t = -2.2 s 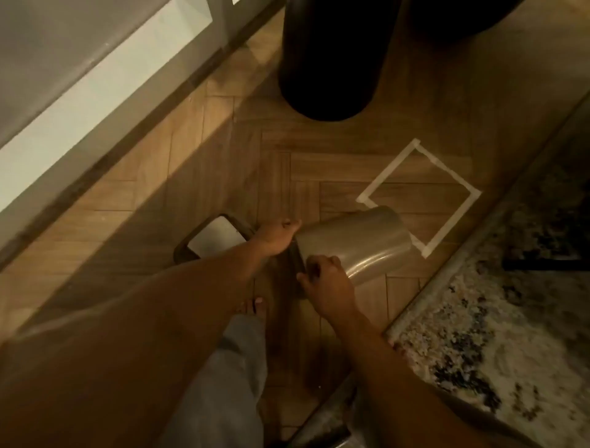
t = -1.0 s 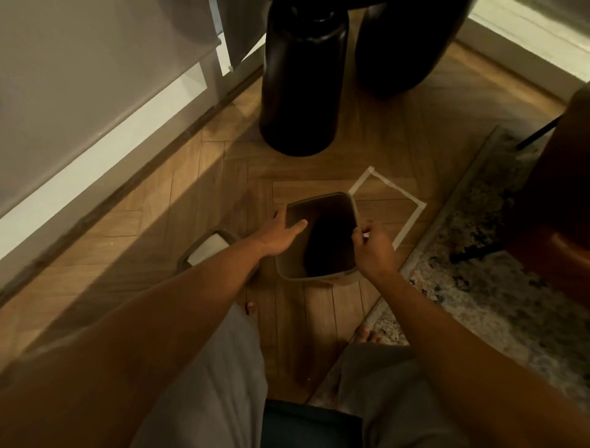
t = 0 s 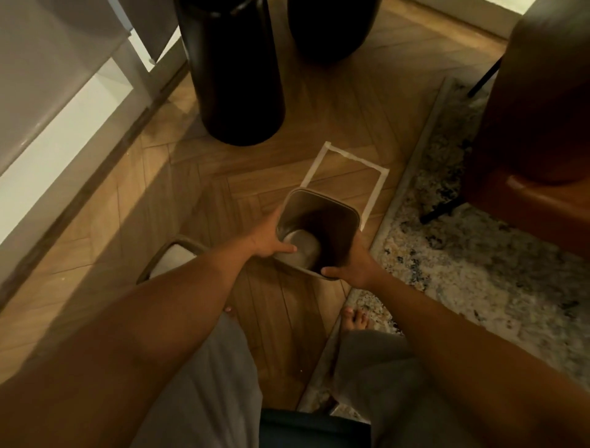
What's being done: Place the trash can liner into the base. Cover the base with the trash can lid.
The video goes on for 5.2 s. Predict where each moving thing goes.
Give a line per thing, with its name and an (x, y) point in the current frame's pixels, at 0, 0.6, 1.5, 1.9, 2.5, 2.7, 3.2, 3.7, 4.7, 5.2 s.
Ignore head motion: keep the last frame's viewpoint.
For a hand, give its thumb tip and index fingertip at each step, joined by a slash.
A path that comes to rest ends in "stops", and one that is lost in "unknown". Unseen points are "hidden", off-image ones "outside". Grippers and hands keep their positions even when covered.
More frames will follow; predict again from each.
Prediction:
beige plastic trash can base: (315, 233) (324, 237) (315, 271) stops
trash can lid with white swing flap: (171, 260) (171, 260) (171, 260) (171, 269) (169, 275) (172, 281) (172, 251) (165, 233) (298, 194) (324, 196)
left hand: (297, 252)/(290, 206) (292, 268)/(290, 203) (202, 223)/(194, 222) (154, 258)/(141, 260) (144, 281)/(144, 284) (140, 283)/(139, 280) (138, 228)/(142, 229) (157, 217)/(148, 211) (249, 171)/(244, 169) (299, 195)/(286, 186)
right hand: (323, 273)/(347, 227) (327, 282)/(359, 229) (278, 219)/(286, 195) (213, 225)/(217, 214) (185, 266)/(189, 247) (184, 266)/(190, 251) (196, 234)/(198, 232) (176, 284)/(173, 261) (337, 172)/(327, 169) (378, 184)/(373, 184)

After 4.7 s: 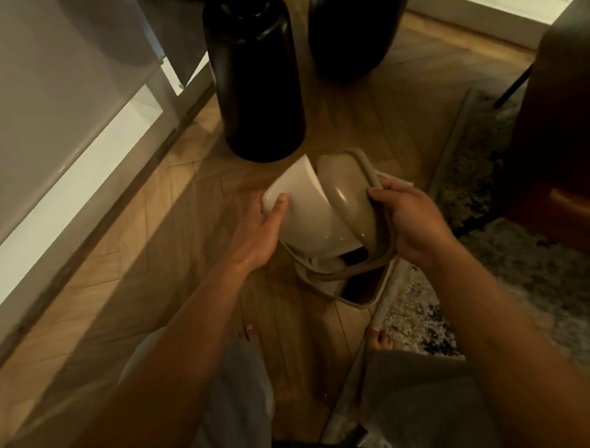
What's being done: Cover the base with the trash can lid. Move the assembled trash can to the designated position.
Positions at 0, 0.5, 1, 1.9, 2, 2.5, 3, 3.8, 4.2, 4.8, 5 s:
beige plastic trash can base: (346, 286) (346, 286) (346, 286) (346, 286) (346, 286) (346, 286) (346, 286) (346, 286) (343, 293) (350, 265) (356, 258)
trash can lid with white swing flap: (330, 212) (353, 213) (353, 241) (351, 249) (352, 248) (351, 247) (349, 250) (350, 249) (349, 248) (358, 224) (365, 218)
left hand: (280, 190)/(273, 187) (328, 212)/(313, 203) (328, 231)/(323, 217) (323, 246)/(323, 223) (324, 245)/(323, 223) (327, 245)/(318, 216) (335, 241)/(332, 205) (328, 266)/(316, 208) (330, 279)/(317, 221) (333, 256)/(321, 201) (339, 248)/(328, 193)
right hand: (369, 189)/(358, 186) (410, 200)/(404, 200) (387, 233)/(386, 243) (373, 259)/(375, 266) (372, 261)/(377, 267) (372, 259)/(380, 252) (362, 259)/(380, 218) (364, 287)/(393, 226) (355, 300)/(396, 241) (364, 273)/(406, 215) (373, 267)/(404, 211)

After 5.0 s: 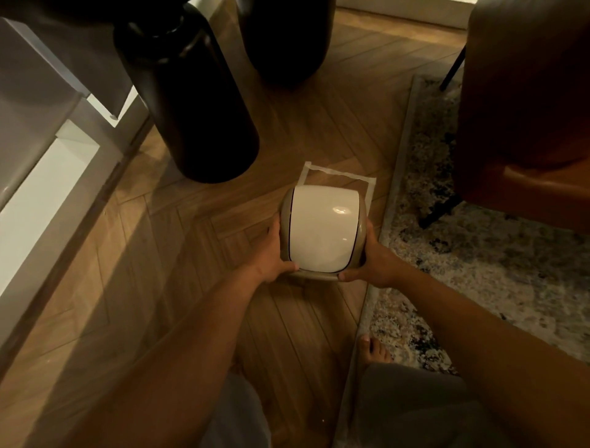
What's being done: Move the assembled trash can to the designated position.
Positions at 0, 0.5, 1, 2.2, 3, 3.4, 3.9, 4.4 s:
beige plastic trash can base: (317, 278) (328, 261) (332, 245) (336, 187) (331, 212) (332, 197) stops
trash can lid with white swing flap: (323, 229) (335, 212) (338, 198) (346, 135) (341, 161) (344, 144) stops
left hand: (302, 267)/(281, 209) (314, 249)/(294, 197) (317, 232)/(299, 193) (327, 165)/(313, 135) (316, 196)/(301, 164) (318, 178)/(308, 146) (316, 178)/(305, 148) (317, 180)/(309, 145)
right hand: (341, 280)/(364, 213) (344, 263)/(367, 215) (350, 243)/(373, 200) (360, 173)/(378, 137) (357, 201)/(375, 177) (356, 184)/(375, 164) stops

